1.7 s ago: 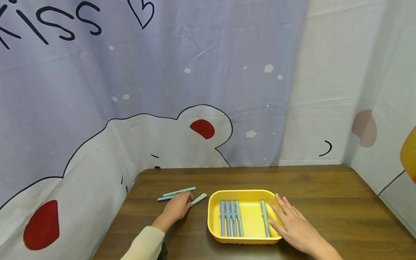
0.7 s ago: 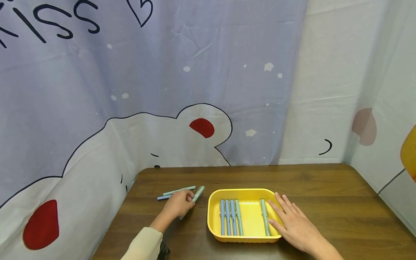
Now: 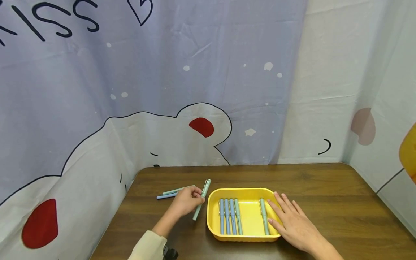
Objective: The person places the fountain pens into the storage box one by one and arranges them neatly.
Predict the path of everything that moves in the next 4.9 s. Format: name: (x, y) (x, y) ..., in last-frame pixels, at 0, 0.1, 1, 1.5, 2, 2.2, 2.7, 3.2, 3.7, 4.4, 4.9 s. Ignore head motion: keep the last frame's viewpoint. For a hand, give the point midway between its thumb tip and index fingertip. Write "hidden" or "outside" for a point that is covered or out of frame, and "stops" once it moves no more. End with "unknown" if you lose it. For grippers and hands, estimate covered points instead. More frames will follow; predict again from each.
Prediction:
light green fountain pen: (202, 199) (203, 200) (219, 203) (228, 205) (237, 207) (240, 209) (248, 212) (252, 214) (256, 215) (259, 216) (259, 217)
left hand: (202, 196) (203, 196) (218, 198) (227, 200) (236, 201) (239, 203) (247, 208) (251, 210) (255, 213) (256, 217) (257, 214)

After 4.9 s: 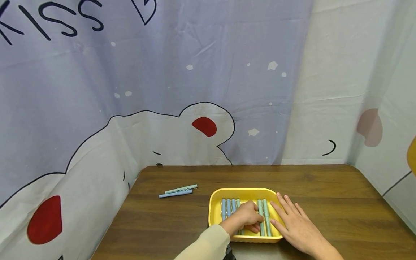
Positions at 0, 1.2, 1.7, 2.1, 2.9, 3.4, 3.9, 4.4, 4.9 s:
left hand: (259, 214) (254, 207) (240, 195) (227, 191) (205, 188) (192, 187) (184, 187) (180, 189) (179, 192)

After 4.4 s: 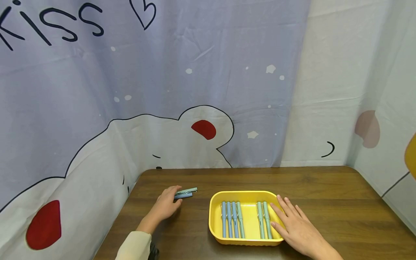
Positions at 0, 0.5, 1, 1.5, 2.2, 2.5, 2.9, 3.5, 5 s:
blue fountain pen: (176, 197) (176, 197) (176, 197) (177, 200) (177, 202) (179, 200) (182, 198) (183, 197) (195, 202)
left hand: (180, 192) (179, 195) (178, 197) (178, 199) (178, 201) (179, 198) (183, 195) (184, 195) (196, 198)

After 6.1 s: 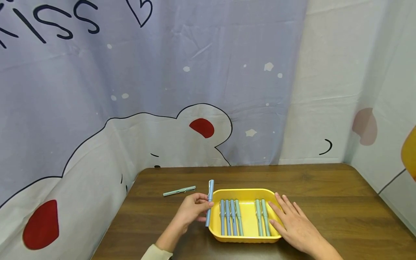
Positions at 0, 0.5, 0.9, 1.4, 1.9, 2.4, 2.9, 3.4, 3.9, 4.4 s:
blue fountain pen: (209, 203) (216, 204) (222, 205) (229, 208) (237, 209) (243, 211) (248, 213) (251, 215) (253, 217) (254, 217)
left hand: (210, 199) (217, 201) (222, 202) (229, 205) (237, 208) (243, 207) (249, 210) (251, 212) (253, 218) (253, 219)

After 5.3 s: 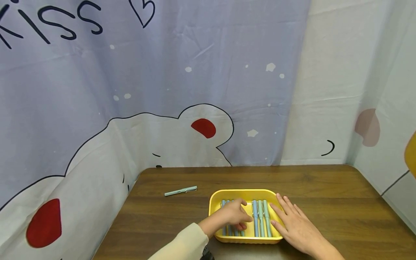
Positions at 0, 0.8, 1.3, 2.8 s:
left hand: (248, 211) (212, 188) (192, 186) (184, 191)

